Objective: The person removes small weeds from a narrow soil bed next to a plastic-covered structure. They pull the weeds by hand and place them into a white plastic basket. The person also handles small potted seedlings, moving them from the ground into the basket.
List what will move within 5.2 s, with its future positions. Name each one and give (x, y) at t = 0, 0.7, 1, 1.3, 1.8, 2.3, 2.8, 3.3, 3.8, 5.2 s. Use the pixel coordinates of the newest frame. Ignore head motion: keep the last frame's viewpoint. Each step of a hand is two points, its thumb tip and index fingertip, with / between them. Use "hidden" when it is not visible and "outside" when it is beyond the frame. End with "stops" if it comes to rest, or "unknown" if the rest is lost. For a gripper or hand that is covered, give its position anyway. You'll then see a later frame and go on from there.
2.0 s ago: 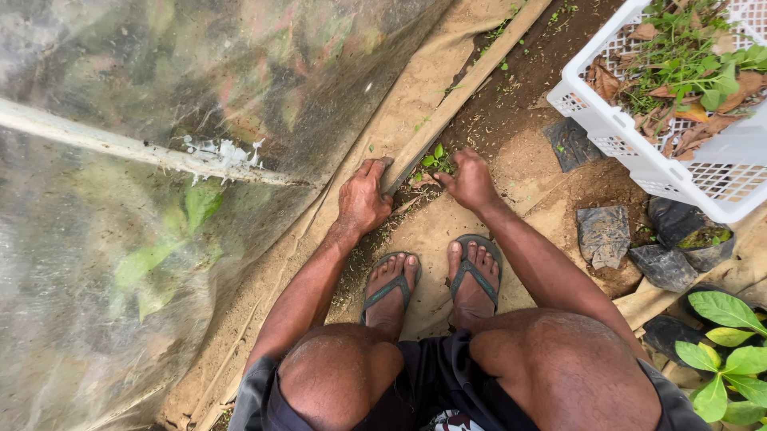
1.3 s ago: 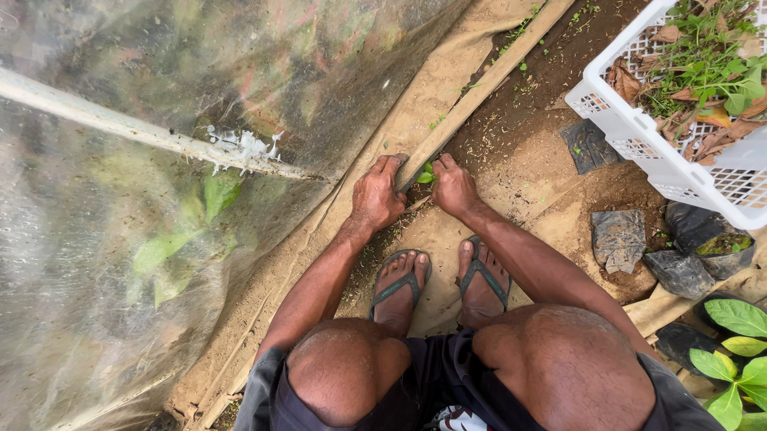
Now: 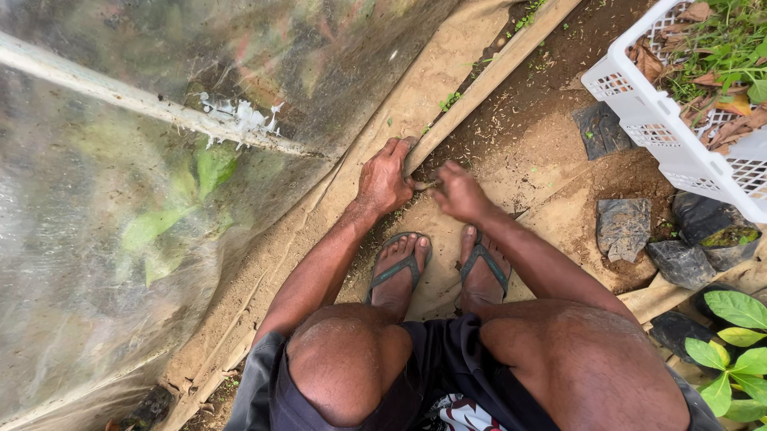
long wooden slat: (489, 81) (496, 75) (501, 74) (497, 76) (509, 66) (531, 77) (557, 82) stops
dry brown leaf with small weeds: (422, 184) hidden hidden hidden hidden (691, 82) (712, 23) stops
left hand: (403, 181)/(413, 139) (403, 183)/(411, 139) (407, 184)/(416, 144) (403, 181)/(409, 139) (409, 183)/(413, 146) (422, 204)/(418, 183) (409, 202)/(421, 193) (407, 158)/(402, 139) (396, 96)/(401, 98) (493, 15)/(493, 9)
right hand: (431, 190)/(438, 176) (438, 180)/(433, 182) (473, 158)/(473, 160) (454, 157)/(453, 158) (424, 194)/(418, 186) (750, 100)/(743, 88) (481, 167)/(476, 161) (477, 190)/(471, 180) (459, 186)/(460, 173) (522, 39)/(538, 38)

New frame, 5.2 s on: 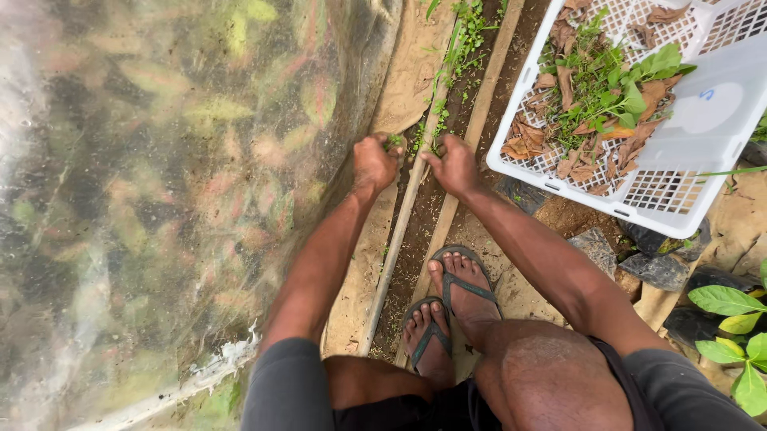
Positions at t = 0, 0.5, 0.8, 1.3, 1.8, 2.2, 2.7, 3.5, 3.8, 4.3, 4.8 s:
white plastic basket: (629, 102) (629, 102) (629, 102) (629, 102) (629, 102) (629, 102) (629, 102) (623, 68) (623, 65) outside outside
handful of small green weeds: (436, 146) (440, 126) (451, 117) (469, 108) (453, 122) (437, 137) (643, 87) hidden hidden hidden hidden
left hand: (394, 152)/(392, 145) (413, 149)/(410, 140) (415, 148)/(417, 141) (408, 114)/(409, 111) (412, 120)/(421, 106) (397, 113)/(393, 110) (402, 148)/(404, 140) (568, 176)/(590, 142) (523, 184)/(526, 158) (470, 218)/(470, 203) (560, 208)/(558, 197)
right hand: (426, 157)/(438, 150) (429, 138)/(447, 127) (452, 122)/(453, 121) (464, 117)/(467, 114) (451, 133)/(452, 134) (434, 146)/(434, 144) (584, 117)/(620, 98) (628, 196)/(590, 193) (628, 170)/(616, 167) (593, 110)/(597, 99) (670, 159)/(677, 136)

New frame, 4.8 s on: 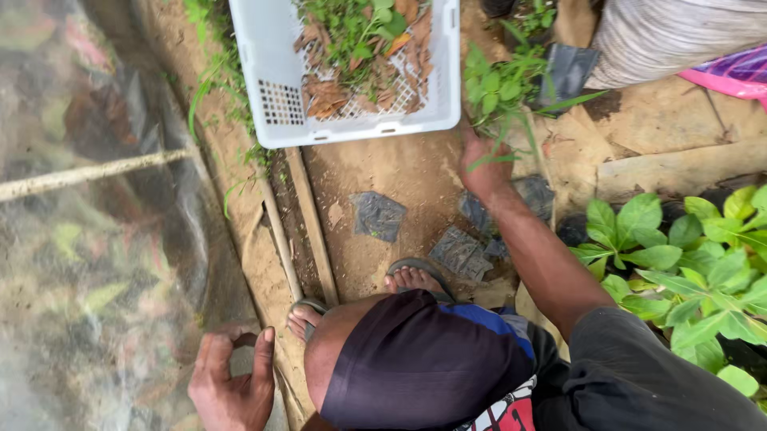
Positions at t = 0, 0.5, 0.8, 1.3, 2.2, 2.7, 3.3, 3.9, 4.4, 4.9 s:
white plastic basket: (345, 54) (345, 54) outside outside outside stops
black polybag pot with leafy weeds: (501, 93) (501, 93) (508, 91) (504, 86) (284, 19) (295, 3) (331, 27) (296, 20) outside outside
left hand: (266, 329)/(251, 327) (427, 210)/(421, 177) (389, 136)/(409, 95) (358, 83)/(373, 59) (314, 51)/outside (326, 51)/outside (335, 36)/(341, 24) (338, 62)/(318, 13) (320, 33)/outside (326, 34)/(316, 9)
right hand: (467, 151)/(465, 126) (545, 128)/(549, 116) (488, 122)/(521, 86) (477, 96)/(521, 66) (532, 15)/outside (555, 9)/(563, 12) (526, 42)/(531, 40) (375, 23)/(373, 8) outside outside

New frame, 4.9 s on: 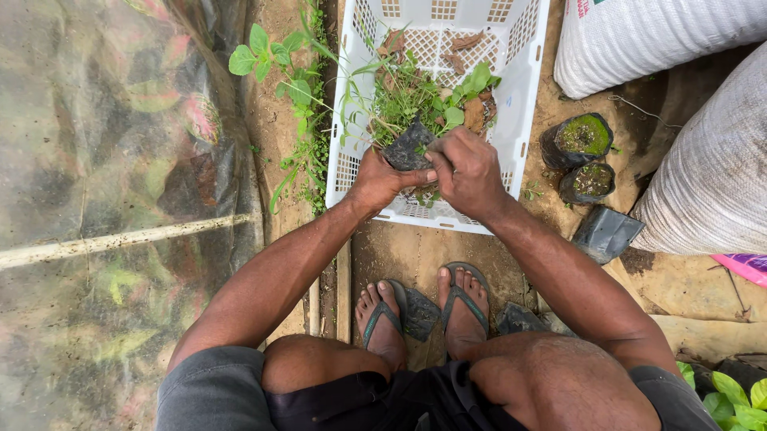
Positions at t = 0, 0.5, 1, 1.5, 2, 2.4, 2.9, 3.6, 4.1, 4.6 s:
black polybag pot with leafy weeds: (411, 148) (391, 143) (425, 165) (419, 165) (427, 164) (435, 153) (432, 162) (418, 161) (410, 156) (397, 150)
left hand: (431, 177)/(424, 153) (404, 170)/(402, 136) (429, 191)/(413, 151) (423, 192)/(420, 150) (432, 193)/(427, 142) (437, 182)/(436, 137) (432, 193)/(431, 141) (416, 186)/(417, 143) (403, 181)/(410, 112) (416, 178)/(394, 111)
right hand: (431, 151)/(433, 152) (429, 160)/(436, 154) (460, 164)/(462, 141) (440, 164)/(457, 158) (458, 147)/(461, 148) (470, 135)/(472, 131) (502, 104)/(504, 117) (425, 150)/(435, 145) (429, 137)/(441, 110) (425, 133)/(433, 110)

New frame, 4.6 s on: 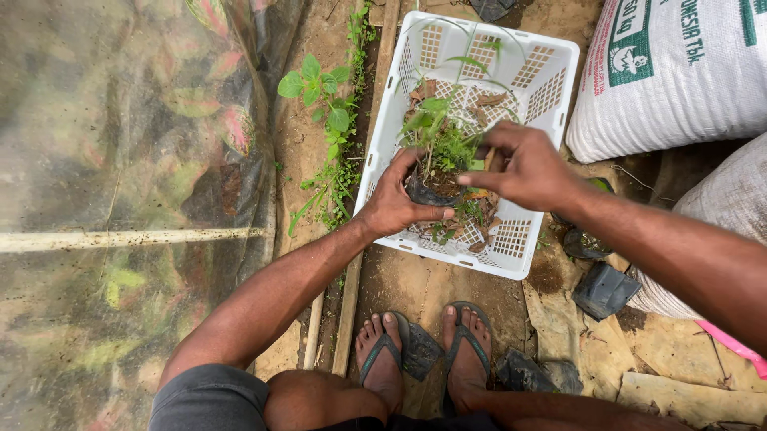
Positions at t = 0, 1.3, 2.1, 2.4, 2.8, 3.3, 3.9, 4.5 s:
black polybag pot with leafy weeds: (436, 187) (443, 187) (450, 183) (463, 180) (445, 191) (449, 193) (445, 205) (442, 202)
left hand: (452, 215)/(437, 151) (458, 215)/(447, 160) (455, 215)/(456, 154) (458, 214)/(464, 148) (446, 226)/(447, 166) (450, 226)/(455, 170) (447, 231)/(453, 184) (448, 228)/(450, 177)
right hand: (468, 175)/(476, 156) (453, 167)/(464, 163) (458, 151)/(474, 159) (475, 141)/(491, 152) (511, 140)/(512, 105) (473, 187)/(481, 182) (443, 184)/(445, 183) (435, 190)/(438, 186)

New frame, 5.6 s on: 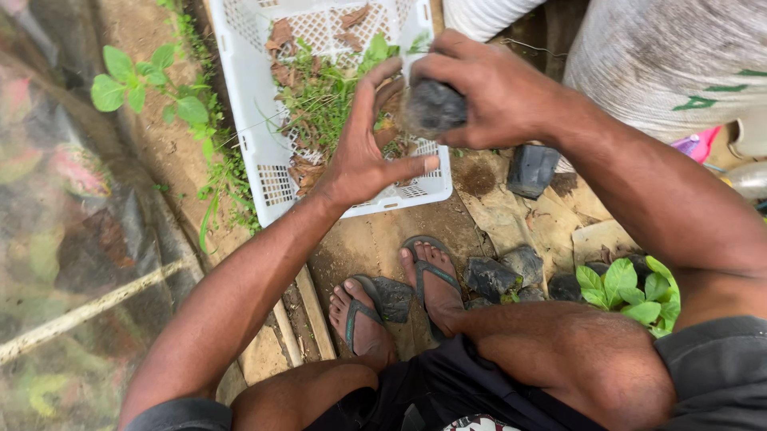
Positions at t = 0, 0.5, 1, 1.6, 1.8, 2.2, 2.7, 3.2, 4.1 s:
black polybag pot with leafy weeds: (436, 105) (486, 172) (493, 166) stops
small black polybag pot with mossy soil: (500, 130) (500, 130) (500, 130) (500, 130) (500, 130) (500, 130) (483, 86) (499, 108) (335, 138)
left hand: (430, 163)/(391, 69) (423, 175)/(415, 129) (377, 164)/(366, 132) (431, 187)/(437, 134) (459, 169)/(482, 138) (454, 150)/(459, 126) (446, 173)/(451, 158) (452, 141)/(449, 93) (359, 164)/(327, 106)
right hand: (443, 140)/(410, 77) (495, 193)/(479, 154) (511, 135)/(487, 101) (457, 146)/(460, 150) (453, 147)/(454, 153) (441, 152)/(448, 143) (480, 111)/(483, 71) (503, 126)/(525, 81) (360, 134)/(367, 134)

